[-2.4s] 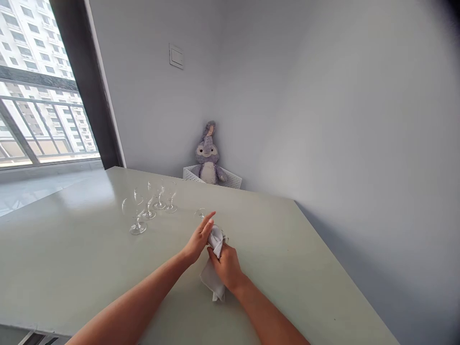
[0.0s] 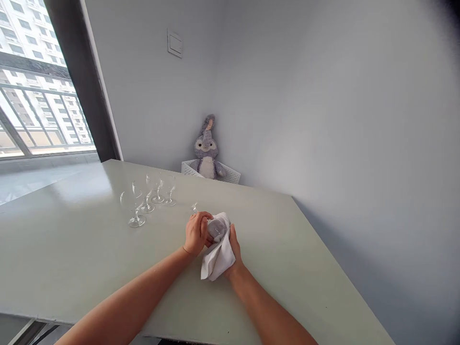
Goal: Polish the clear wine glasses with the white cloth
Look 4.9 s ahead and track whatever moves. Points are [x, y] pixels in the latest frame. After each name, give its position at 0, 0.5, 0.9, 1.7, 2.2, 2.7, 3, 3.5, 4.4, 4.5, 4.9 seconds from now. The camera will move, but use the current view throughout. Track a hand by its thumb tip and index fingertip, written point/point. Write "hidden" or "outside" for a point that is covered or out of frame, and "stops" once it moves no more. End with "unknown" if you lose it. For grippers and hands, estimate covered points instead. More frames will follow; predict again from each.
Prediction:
white cloth: [219, 249] [228, 227] [244, 221] [209, 233] [201, 253] [201, 253] [201, 253] [201, 253] [201, 253] [201, 253] [196, 246]
clear wine glass: [210, 223] [221, 224] [234, 218] [199, 197] [239, 221] [278, 203] stops
left hand: [206, 218]/[211, 219] [214, 223]/[216, 234] [223, 234]/[225, 228] [195, 205]/[201, 215] [221, 230]/[223, 227] [214, 233]/[217, 228] [213, 232]/[217, 229] [213, 232]/[217, 230] [214, 234]/[218, 228] [210, 223]/[209, 214] [173, 203]/[163, 199]
right hand: [232, 224]/[212, 225] [220, 234]/[232, 216] [235, 222]/[237, 218] [209, 243]/[213, 232] [223, 224]/[218, 219] [272, 206]/[270, 210] [275, 208]/[274, 213] [281, 221]/[287, 219] [380, 165]/[387, 182] [315, 178]/[316, 180] [192, 249]/[189, 238]

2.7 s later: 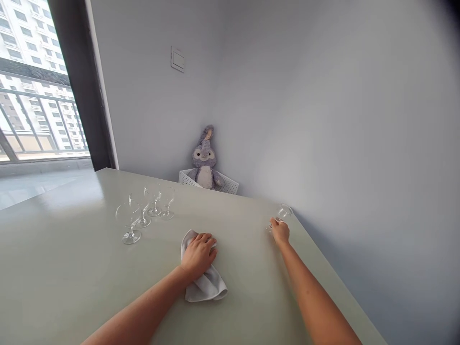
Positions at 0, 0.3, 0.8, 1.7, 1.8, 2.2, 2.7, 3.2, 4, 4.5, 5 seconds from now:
white cloth: [203, 275] [203, 275] [203, 275] [203, 275] [203, 275] [198, 268] [220, 275] [230, 248] [225, 261] [236, 247] [216, 263]
clear wine glass: [167, 202] [167, 202] [167, 202] [167, 202] [167, 202] [167, 202] [170, 200] [210, 230] [217, 234] [232, 225] [214, 235]
left hand: [215, 250]/[218, 244] [213, 248]/[217, 245] [214, 249]/[218, 246] [215, 251]/[218, 244] [210, 240]/[210, 229] [171, 217]/[161, 212] [178, 202]/[167, 199] [216, 237]/[210, 221] [221, 242]/[220, 227] [216, 232]/[216, 225] [215, 232]/[215, 234]
right hand: [272, 219]/[271, 223] [275, 220]/[274, 225] [282, 235]/[288, 233] [388, 190]/[397, 207] [320, 196]/[321, 198] [192, 271]/[189, 257] [216, 253]/[216, 259] [234, 246]/[232, 248] [229, 250]/[225, 246] [242, 237]/[241, 238] [221, 252]/[220, 246]

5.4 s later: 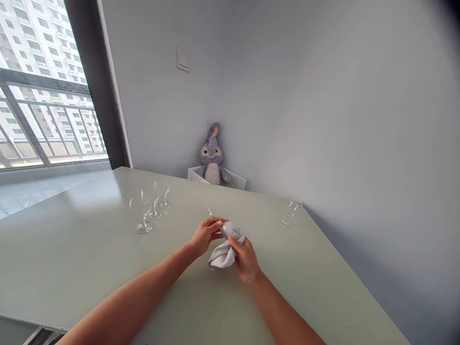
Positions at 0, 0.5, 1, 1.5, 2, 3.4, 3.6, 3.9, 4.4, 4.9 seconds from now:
white cloth: [226, 249] [224, 248] [225, 248] [231, 244] [239, 236] [237, 231] [230, 244] [227, 238] [218, 235] [225, 250]
clear wine glass: [224, 226] [222, 225] [228, 226] [233, 225] [229, 225] [242, 222] [231, 224] [224, 226] [217, 226] [206, 207]
left hand: [222, 221]/[225, 223] [221, 219]/[226, 224] [225, 222]/[228, 225] [220, 226]/[227, 220] [219, 231]/[218, 231] [230, 239]/[236, 227] [229, 227]/[228, 217] [228, 226]/[227, 221] [217, 216]/[220, 225] [213, 211]/[198, 204]
right hand: [231, 237]/[229, 233] [226, 242]/[224, 236] [230, 236]/[226, 230] [235, 232]/[234, 235] [244, 228]/[241, 231] [237, 229]/[232, 228] [234, 233]/[229, 241] [233, 232]/[231, 239] [226, 243]/[228, 224] [224, 244]/[223, 246]

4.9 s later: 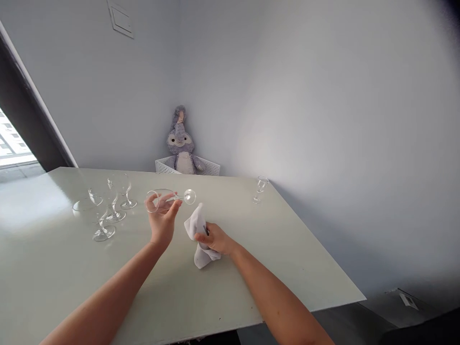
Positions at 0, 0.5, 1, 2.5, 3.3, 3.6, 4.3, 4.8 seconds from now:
white cloth: [200, 237] [206, 249] [204, 241] [216, 234] [216, 216] [209, 233] [205, 229] [209, 228]
clear wine glass: [167, 199] [199, 226] [245, 195] [247, 189] stops
clear wine glass: [124, 193] [124, 193] [124, 193] [120, 196] [195, 209] [206, 216] stops
left hand: [181, 202]/[163, 198] [211, 232]/[198, 211] [212, 237]/[213, 219] [141, 188]/[121, 192] [198, 211]/[195, 201] [200, 221]/[207, 208] [201, 207]/[205, 212] [202, 207]/[207, 210]
right hand: [196, 232]/[197, 234] [209, 221]/[206, 218] [241, 199]/[240, 203] [223, 213]/[219, 215] [216, 222]/[217, 210] [205, 228]/[204, 230] [203, 232]/[203, 232] [209, 226]/[207, 224]

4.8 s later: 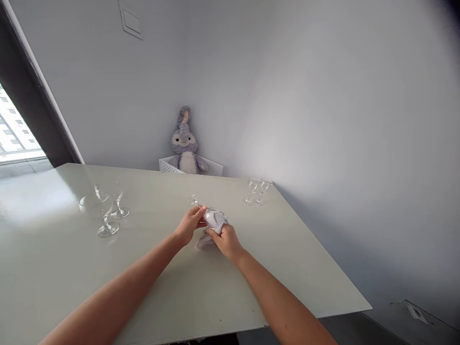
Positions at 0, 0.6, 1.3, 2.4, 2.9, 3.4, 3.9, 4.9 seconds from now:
white cloth: [212, 228] [214, 225] [212, 227] [210, 210] [221, 220] stops
clear wine glass: [208, 215] [210, 210] [208, 214] [190, 209] [213, 213] [215, 225] [217, 211] [205, 213]
left hand: [206, 207]/[211, 210] [205, 207]/[211, 203] [206, 208]/[210, 213] [193, 204]/[193, 211] [208, 209]/[211, 210] [218, 229]/[223, 225] [211, 214]/[211, 206] [215, 218]/[206, 207]
right hand: [212, 226]/[211, 224] [219, 218]/[214, 222] [213, 226]/[210, 225] [211, 231]/[208, 215] [226, 211]/[217, 211] [230, 212]/[218, 214] [218, 221]/[219, 220] [221, 221]/[219, 215]

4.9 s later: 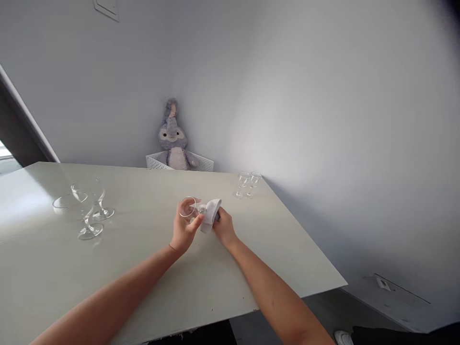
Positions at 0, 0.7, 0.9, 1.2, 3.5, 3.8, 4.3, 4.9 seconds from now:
white cloth: [211, 215] [192, 249] [192, 249] [192, 249] hidden [219, 220] [202, 233] [205, 226]
clear wine glass: [193, 209] [177, 204] [202, 216] [228, 196] [229, 184] stops
clear wine glass: [79, 216] [79, 216] [79, 216] [79, 216] [90, 220] [171, 200] [195, 219] [199, 215]
left hand: [203, 213]/[195, 203] [193, 208]/[175, 196] [213, 225]/[202, 203] [206, 217]/[202, 204] [107, 219]/[96, 216] [174, 210]/[163, 196] [193, 226]/[199, 209] [196, 226]/[200, 210]
right hand: [211, 217]/[209, 211] [210, 221]/[203, 212] [210, 218]/[205, 214] [221, 201]/[221, 207] unknown

